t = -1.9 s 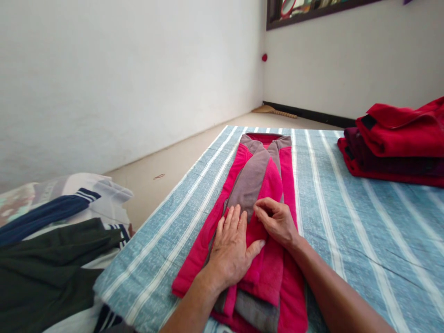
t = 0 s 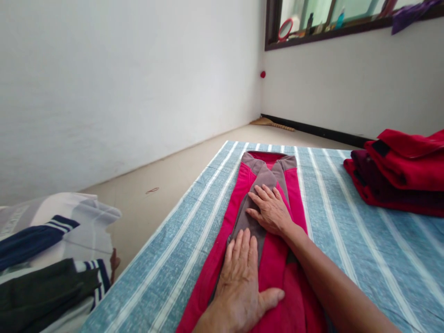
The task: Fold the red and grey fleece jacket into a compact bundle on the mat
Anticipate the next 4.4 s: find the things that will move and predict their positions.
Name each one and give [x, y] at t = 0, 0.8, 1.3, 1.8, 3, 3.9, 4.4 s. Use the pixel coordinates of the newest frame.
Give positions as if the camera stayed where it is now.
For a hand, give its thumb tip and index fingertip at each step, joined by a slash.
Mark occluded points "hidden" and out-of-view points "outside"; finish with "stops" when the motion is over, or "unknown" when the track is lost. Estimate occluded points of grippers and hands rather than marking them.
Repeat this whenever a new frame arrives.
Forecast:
red and grey fleece jacket: [264, 236] [260, 238] [257, 237] [257, 237] [261, 244] [261, 258] [262, 265]
left hand: [276, 295]/[255, 239] [212, 246]/[217, 244] [216, 243]/[219, 244] [215, 243]/[219, 244] [222, 248]/[223, 246] [220, 244]/[222, 241] [205, 265]/[218, 247]
right hand: [249, 209]/[249, 195] [242, 252]/[236, 250] [243, 253]/[236, 250] [244, 255]/[238, 251] [244, 256]/[241, 253] outside/[292, 318] outside/[293, 331]

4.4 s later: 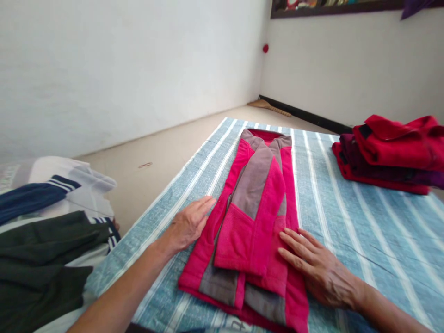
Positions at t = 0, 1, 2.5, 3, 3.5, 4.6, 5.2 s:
red and grey fleece jacket: [255, 215] [255, 199] [267, 219] [264, 220] [266, 193] [263, 181] [269, 179]
left hand: [208, 215]/[218, 203] [213, 221]/[226, 203] [224, 259]/[248, 237] [218, 272]/[242, 244] [227, 203]/[232, 195] [240, 182]/[242, 179] [257, 164]/[253, 149]
right hand: [299, 269]/[276, 253] [289, 263]/[269, 237] [311, 288]/[287, 262] [320, 303]/[285, 261] [318, 227]/[298, 215] [288, 177]/[277, 183] unknown

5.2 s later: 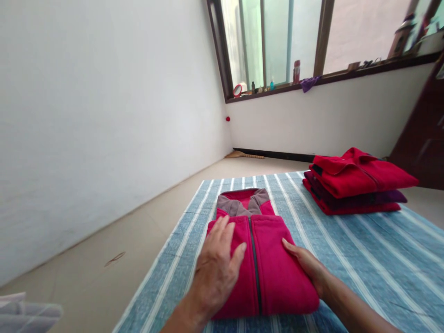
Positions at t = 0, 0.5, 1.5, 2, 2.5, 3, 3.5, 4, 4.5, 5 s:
red and grey fleece jacket: [255, 257] [253, 253] [253, 255] [251, 249] [252, 251] [251, 253] [251, 252] [250, 248] [246, 236] [245, 204]
left hand: [238, 243]/[232, 223] [262, 254]/[252, 232] unknown

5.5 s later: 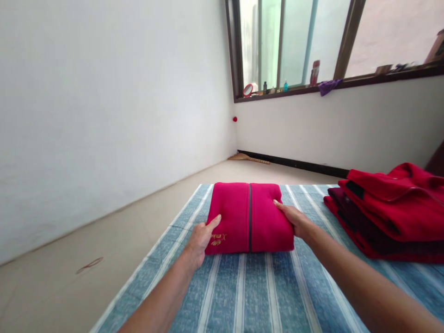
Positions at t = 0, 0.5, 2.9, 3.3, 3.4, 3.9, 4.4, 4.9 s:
red and grey fleece jacket: [250, 218] [247, 219] outside outside hidden hidden outside outside
left hand: [223, 217]/[225, 223] [225, 205]/[215, 194] outside outside outside outside outside outside

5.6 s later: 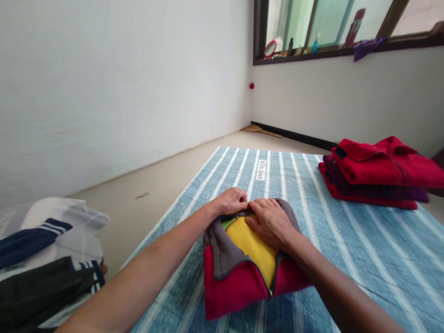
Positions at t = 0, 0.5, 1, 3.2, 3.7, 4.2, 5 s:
red and grey fleece jacket: [254, 257] [262, 261] [262, 263] [257, 259] [255, 257] [251, 253] [256, 245]
left hand: [248, 207]/[244, 209] [228, 205]/[234, 211] [221, 212]/[227, 210] unknown
right hand: [250, 218]/[249, 213] [251, 221]/[250, 212] [241, 219]/[244, 211] [239, 208]/[246, 211] [238, 208]/[243, 210] [236, 205]/[243, 209] [240, 200]/[250, 201]

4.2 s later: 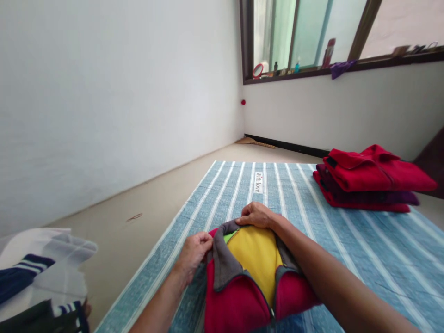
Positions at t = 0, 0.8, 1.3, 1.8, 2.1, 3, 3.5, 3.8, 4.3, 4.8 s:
red and grey fleece jacket: [257, 276] [261, 266] [261, 263] [261, 258] [262, 258] [262, 257] [262, 249] [262, 250] [261, 248] [264, 250]
left hand: [217, 240]/[212, 245] [261, 241]/[262, 234] [260, 240]/[264, 227] [272, 235]/[268, 230] [270, 218]/[267, 223] [271, 213]/[271, 210] [270, 210]/[270, 206] [269, 212]/[271, 208] [267, 210]/[268, 207] [265, 207]/[271, 205]
right hand: [237, 223]/[244, 226] [241, 217]/[251, 218] [267, 215]/[266, 214] [292, 214]/[282, 211] [286, 222]/[277, 207] [276, 217]/[268, 208] [276, 212]/[264, 199] [271, 217]/[269, 191] [271, 216]/[274, 219] [280, 210]/[282, 230]

